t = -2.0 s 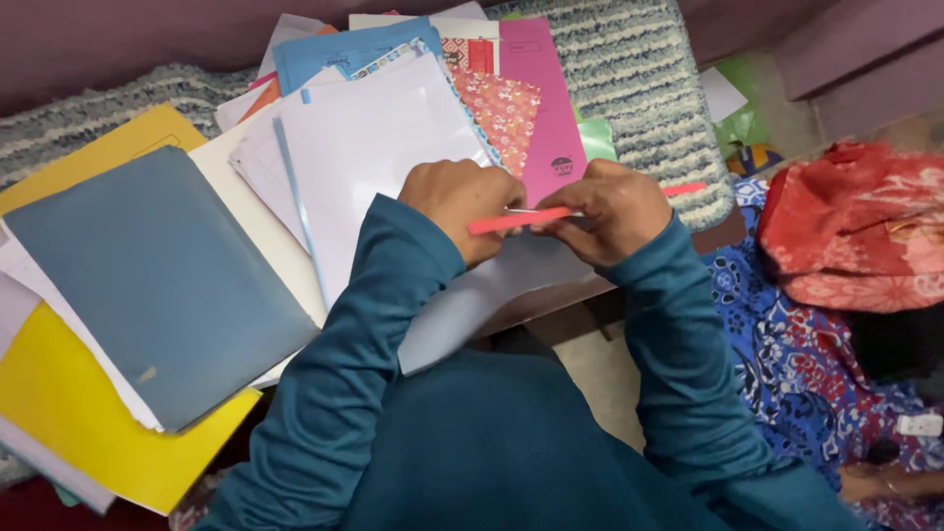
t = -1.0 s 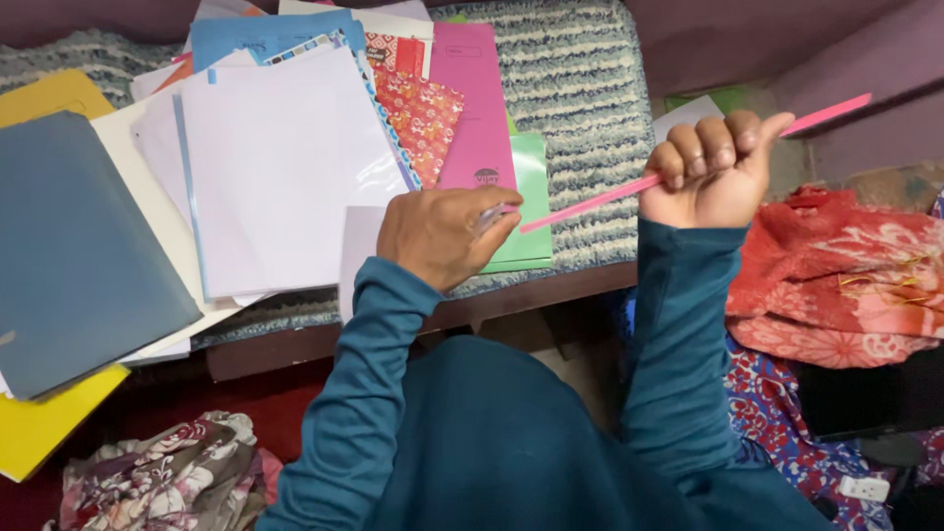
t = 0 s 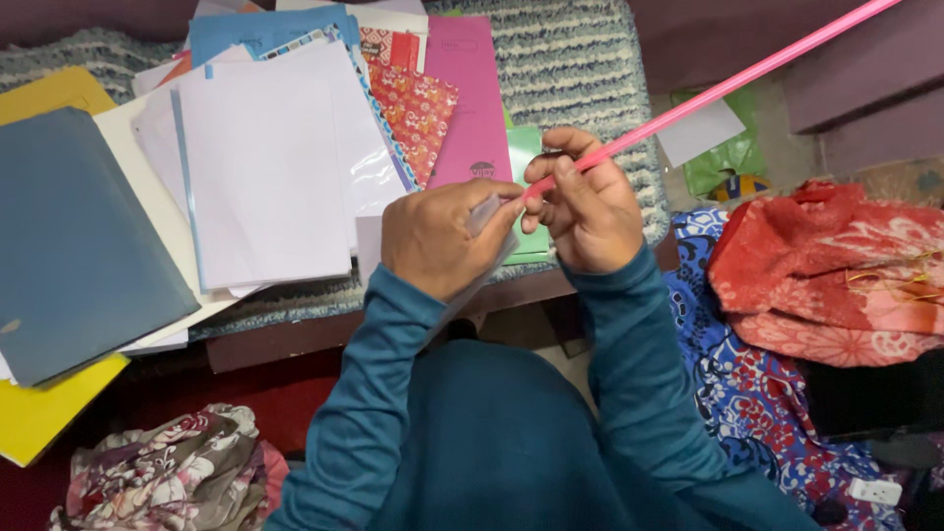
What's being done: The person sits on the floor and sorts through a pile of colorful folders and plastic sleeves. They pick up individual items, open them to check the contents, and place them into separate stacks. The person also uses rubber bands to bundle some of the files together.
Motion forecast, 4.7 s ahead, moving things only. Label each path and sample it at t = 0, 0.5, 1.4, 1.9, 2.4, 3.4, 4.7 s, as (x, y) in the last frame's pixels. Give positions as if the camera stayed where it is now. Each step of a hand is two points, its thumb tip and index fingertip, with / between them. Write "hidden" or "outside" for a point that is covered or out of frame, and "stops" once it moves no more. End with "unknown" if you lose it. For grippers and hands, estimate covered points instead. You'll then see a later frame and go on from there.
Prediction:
pink plastic slide bar: (715, 93) (629, 101) (591, 90) (485, 113) (425, 110) (176, 15) (168, 96)
clear plastic cover with white paper: (475, 273) (478, 296) (381, 284) (145, 224) (100, 226) (197, 273) (209, 200)
left hand: (526, 211)/(518, 195) (531, 223)/(524, 215) (426, 203)/(416, 185) (346, 214)/(332, 190) (290, 224)/(281, 199) (180, 154)/(182, 156) outside
right hand: (568, 165)/(552, 142) (562, 186)/(560, 128) (491, 176)/(500, 120) (384, 186)/(420, 124) (324, 188)/(371, 127) (290, 204)/(308, 191) (435, 187)/(447, 163)

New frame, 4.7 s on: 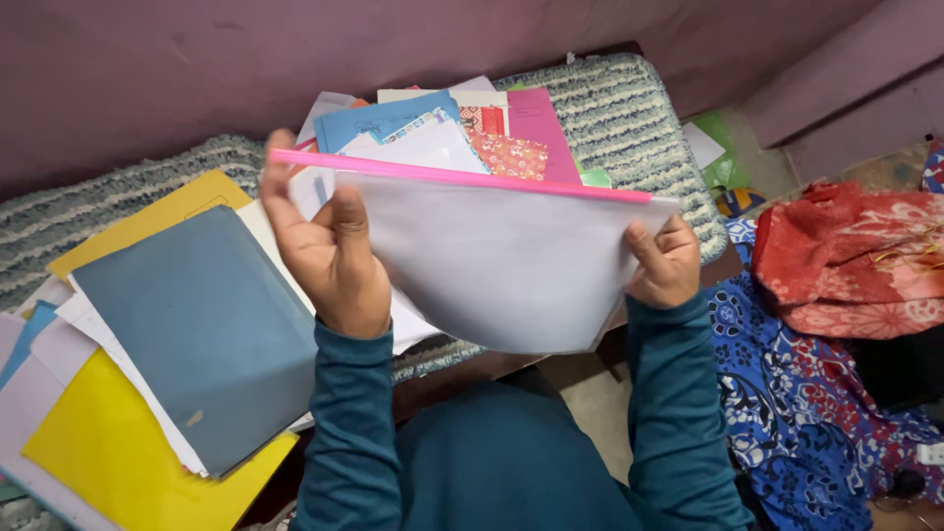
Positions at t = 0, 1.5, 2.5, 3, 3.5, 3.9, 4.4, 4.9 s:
pink plastic slide bar: (465, 178) (534, 258) (523, 209) (570, 174) (628, 219) (599, 192) (280, 204) (160, 263)
clear plastic cover with white paper: (494, 258) (488, 307) (504, 273) (573, 251) (668, 243) (611, 235) (415, 200) (316, 245)
left hand: (348, 205)/(305, 158) (532, 227)/(536, 173) (418, 187)/(392, 178) (456, 218)/(393, 183) (644, 256)/(628, 229) (539, 289)/(515, 284) (285, 354)/(289, 338) (210, 389)/(219, 372)
right hand: (634, 226)/(635, 206) (534, 250)/(542, 242) (615, 251)/(618, 228) (700, 229)/(699, 208) (740, 223)/(733, 207) (705, 223)/(699, 203) (483, 256)/(480, 220) (374, 284)/(366, 234)

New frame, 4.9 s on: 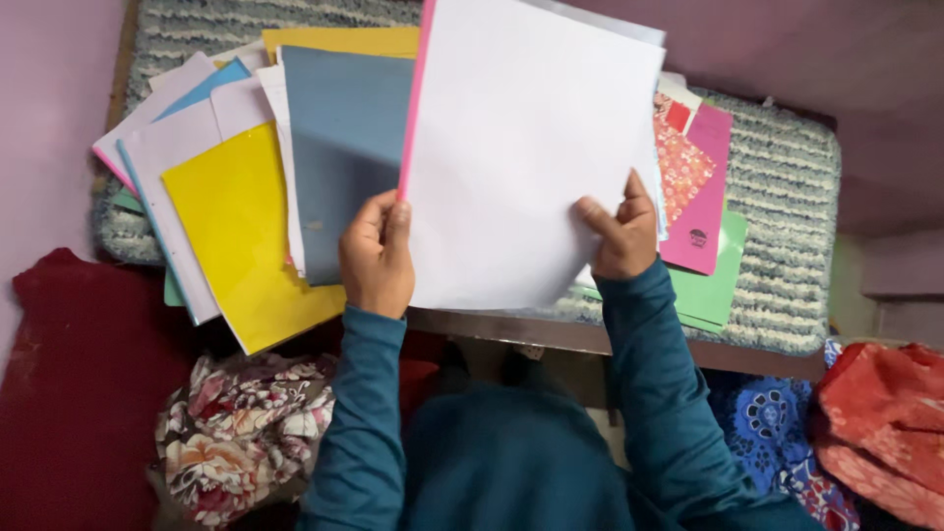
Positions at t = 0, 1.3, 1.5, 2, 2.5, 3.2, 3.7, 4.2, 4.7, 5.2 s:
pink plastic slide bar: (417, 81) (302, 163) (310, 180) stops
clear plastic cover with white paper: (531, 148) (375, 178) (377, 278) (377, 278) (377, 278) (377, 278) (377, 278) (377, 278) (377, 278) hidden
clear file with pale blue spine: hidden (566, 171) (583, 175) (548, 186) (384, 169) (381, 170) (381, 170) (381, 170) (381, 170) hidden
clear file with pink spine: hidden hidden hidden (683, 176) (683, 176) (681, 185) (708, 186) (677, 177) (580, 168) (434, 148)
left hand: (407, 204)/(409, 198) (332, 213)/(284, 189) (434, 204)/(412, 181) (474, 230)/(467, 221) (353, 245)/(320, 222) (569, 255)/(533, 232) (589, 249)/(557, 232) (577, 243)/(561, 225) (457, 219)/(452, 209) (355, 248)/(308, 224)
right hand: (580, 205)/(599, 160) (513, 238)/(535, 213) (584, 261)/(626, 238) (589, 270)/(604, 257) (602, 274)/(633, 255) (637, 280)/(666, 265) (648, 277)/(650, 261) (641, 266)/(651, 246) (594, 266)/(616, 246) (620, 249)/(675, 250)

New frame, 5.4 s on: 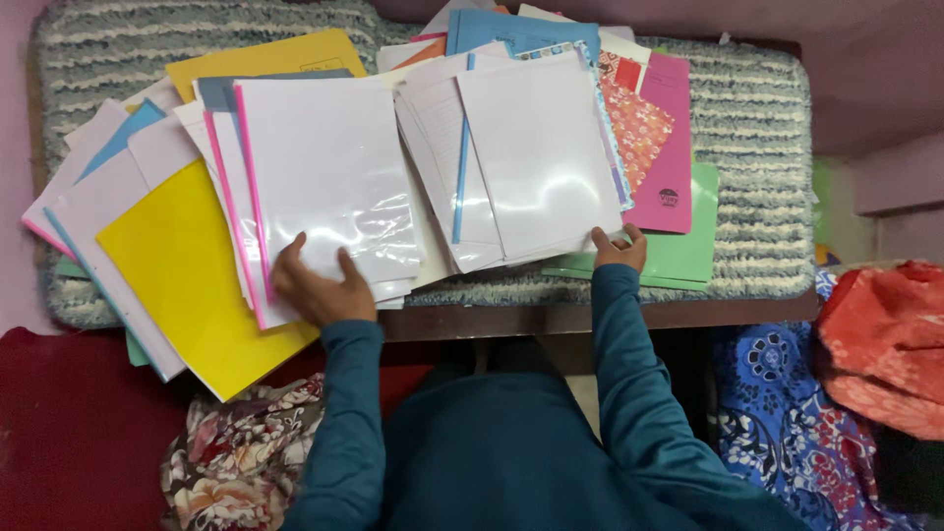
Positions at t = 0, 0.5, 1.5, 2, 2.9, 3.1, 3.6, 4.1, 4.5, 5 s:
spineless clear sleeve with white paper: (537, 155) (536, 166) (424, 175) (329, 150) (353, 192) (343, 185) stops
clear file with bright blue spine and papers: (475, 199) (475, 199) (475, 199) (475, 199) (475, 199) (475, 199) (517, 156) (514, 164) (507, 161) (477, 157)
blue dot-patterned folder: (606, 133) (606, 133) (606, 133) (606, 133) (606, 133) (606, 133) (606, 133) (606, 133) (606, 133) (630, 121)
left hand: (341, 254)/(298, 234) (469, 247)/(445, 222) (402, 242)/(378, 224) (294, 246)/(293, 230) (329, 245)/(280, 211) (384, 229)/(353, 193) (466, 231)/(435, 202) (467, 232)/(451, 212) (473, 231)/(448, 216) (472, 241)/(437, 238)
right hand: (593, 224)/(631, 220) (595, 256)/(597, 245) (509, 248)/(509, 214) (432, 233)/(430, 191) (481, 254)/(518, 202) (483, 255)/(514, 201) (505, 261)/(522, 211) (537, 249)/(539, 224) (623, 221)/(635, 202) (607, 193)/(619, 166)

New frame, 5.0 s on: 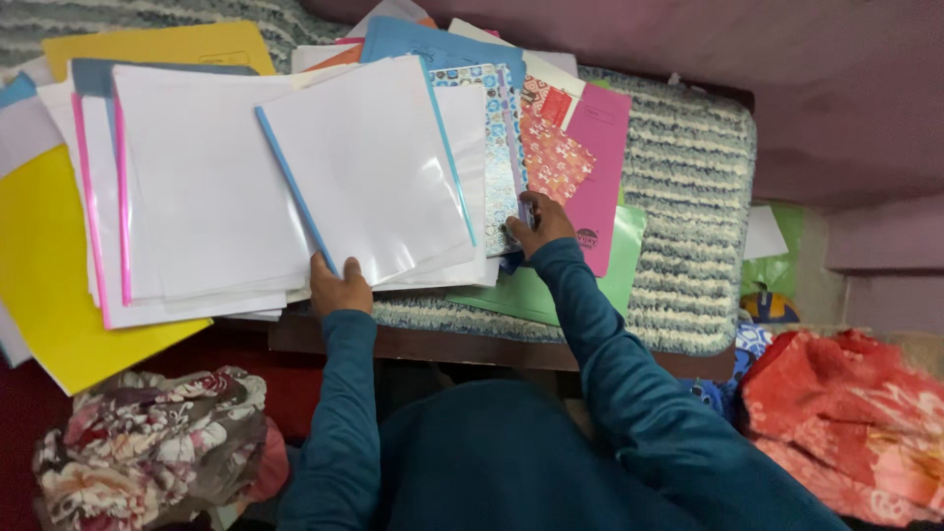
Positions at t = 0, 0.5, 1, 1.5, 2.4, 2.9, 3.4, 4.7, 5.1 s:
clear file with bright blue spine and papers: (366, 170) (379, 183) (387, 187) (342, 176) stops
blue dot-patterned folder: (499, 155) (504, 187) (519, 190) (537, 178) (477, 189) (480, 186) (458, 183) (400, 181) (394, 194)
left hand: (349, 259)/(314, 251) (353, 268)/(324, 248) (338, 255)/(319, 243) (278, 243)/(255, 228) (426, 234)/(427, 204) (453, 245)/(433, 210) (448, 250)/(406, 223) (410, 261)/(376, 234) (400, 269)/(370, 244)
right hand: (511, 222)/(529, 195) (503, 252)/(518, 228) (524, 237)/(541, 209) (595, 232)/(605, 215) (577, 278)/(581, 262) (615, 272)/(617, 268) (597, 264)/(604, 268) (572, 202)/(585, 190) (535, 205)/(543, 214)

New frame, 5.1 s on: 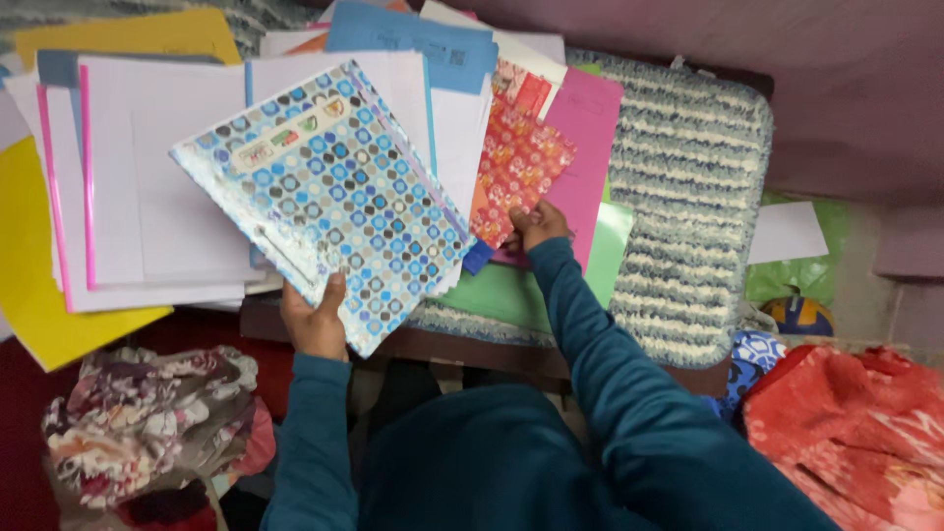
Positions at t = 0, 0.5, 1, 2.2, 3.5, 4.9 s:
blue dot-patterned folder: (327, 199) (371, 207) (555, 214) hidden (439, 189) (488, 164)
red floral folder with blue spine: (516, 170) (592, 179) (822, 190) (601, 228) (579, 280) (766, 322)
left hand: (340, 277)/(311, 250) (363, 271)/(338, 244) (519, 252)/(513, 227) (547, 252)/(539, 218) (472, 264)/(461, 226) (430, 207)/(409, 180)
right hand: (512, 207)/(522, 218) (655, 229)/(670, 210) (874, 307)/(862, 281) (627, 293)/(656, 289) (592, 284)/(624, 240) (736, 348)/(777, 336)

